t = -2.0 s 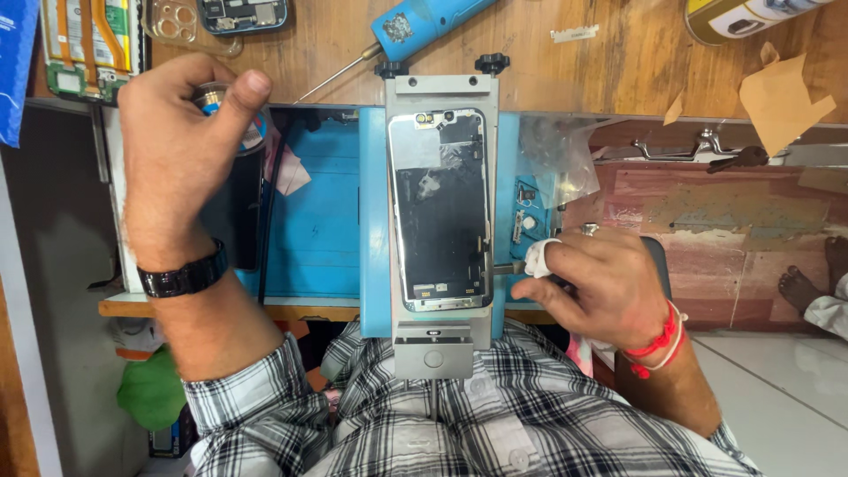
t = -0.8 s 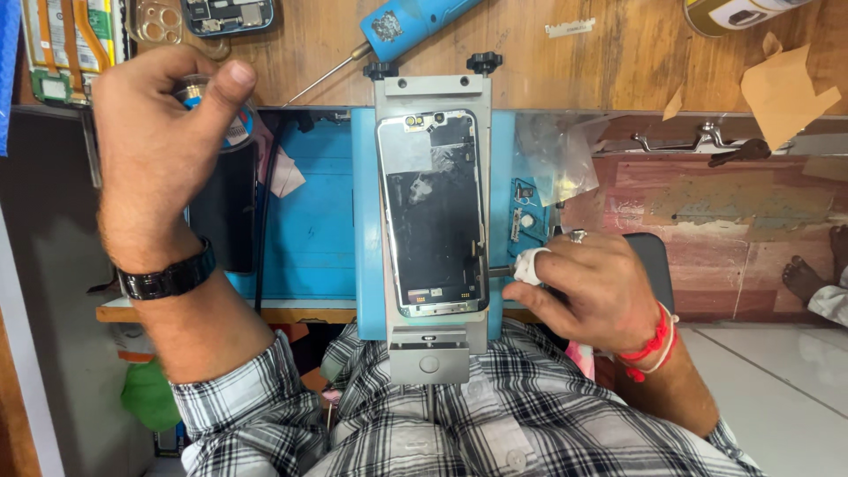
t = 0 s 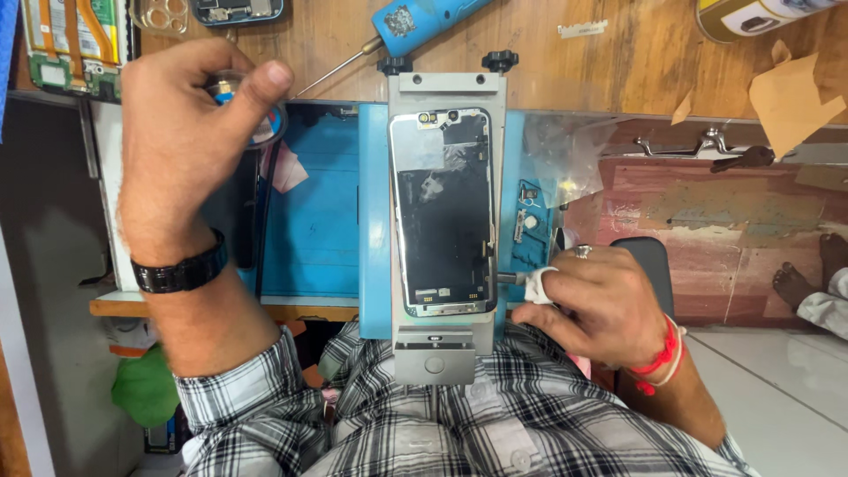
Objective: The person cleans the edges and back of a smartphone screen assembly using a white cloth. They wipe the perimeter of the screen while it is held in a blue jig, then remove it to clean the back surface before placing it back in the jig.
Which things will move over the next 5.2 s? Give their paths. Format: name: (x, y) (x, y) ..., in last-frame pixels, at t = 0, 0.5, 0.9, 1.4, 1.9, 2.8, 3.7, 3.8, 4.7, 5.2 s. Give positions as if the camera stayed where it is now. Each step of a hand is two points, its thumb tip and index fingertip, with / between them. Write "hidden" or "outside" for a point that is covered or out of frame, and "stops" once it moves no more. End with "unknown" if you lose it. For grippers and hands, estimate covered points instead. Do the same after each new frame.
wire spool with blue label: (253, 114) (246, 120) (201, 135) (194, 134) (169, 90) hidden (246, 118) (245, 115) (264, 128) (275, 122)
white cloth: (539, 285) (538, 285) (530, 250) (528, 232) (548, 220) (561, 223) (588, 266) (588, 263) (569, 284) (591, 278)
left hand: (284, 69)/(259, 85) (279, 73)/(253, 103) (230, 85)/(202, 107) (218, 87)/(190, 111) (199, 44)/(162, 70) (173, 33)/(128, 41) (285, 92)/(230, 103) (280, 89)/(229, 102) (309, 80)/(272, 113) (321, 77)/(279, 104)
right hand: (512, 319)/(541, 298) (512, 320)/(540, 299) (502, 289)/(549, 265) (499, 276)/(538, 250) (519, 249)/(549, 234) (532, 244)/(556, 228) (566, 287)/(582, 270) (561, 281)/(588, 274) (544, 311)/(566, 297) (571, 299)/(585, 291)

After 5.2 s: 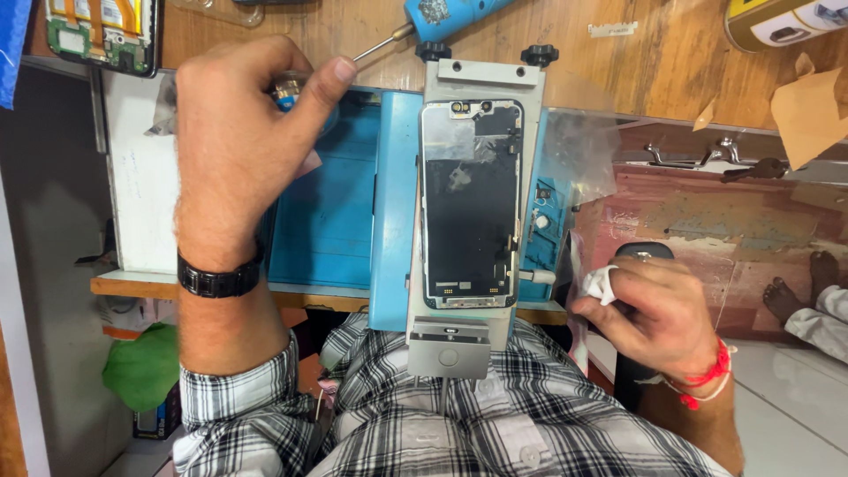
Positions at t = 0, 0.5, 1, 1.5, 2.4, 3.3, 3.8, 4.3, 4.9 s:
wire spool with blue label: (303, 105) (303, 115) (279, 100) (258, 88) (271, 95) (236, 90) (219, 103) (248, 107) (259, 108)
white cloth: (600, 284) (592, 289) (580, 279) (565, 267) (583, 275) (559, 258) (554, 241) (569, 267) (567, 272)
left hand: (356, 62)/(307, 87) (346, 71)/(306, 110) (325, 52)/(282, 74) (299, 35)/(260, 55) (309, 46)/(267, 71) (275, 38)/(239, 58) (253, 52)/(214, 75) (283, 56)/(247, 81) (297, 61)/(262, 81)
right hand: (579, 304)/(594, 296) (572, 313)/(593, 299) (553, 305)/(586, 296) (543, 295)/(568, 280) (558, 296)/(579, 287) (535, 283)/(564, 272) (528, 278)/(551, 254) (543, 304)/(565, 277) (547, 290)/(561, 277)

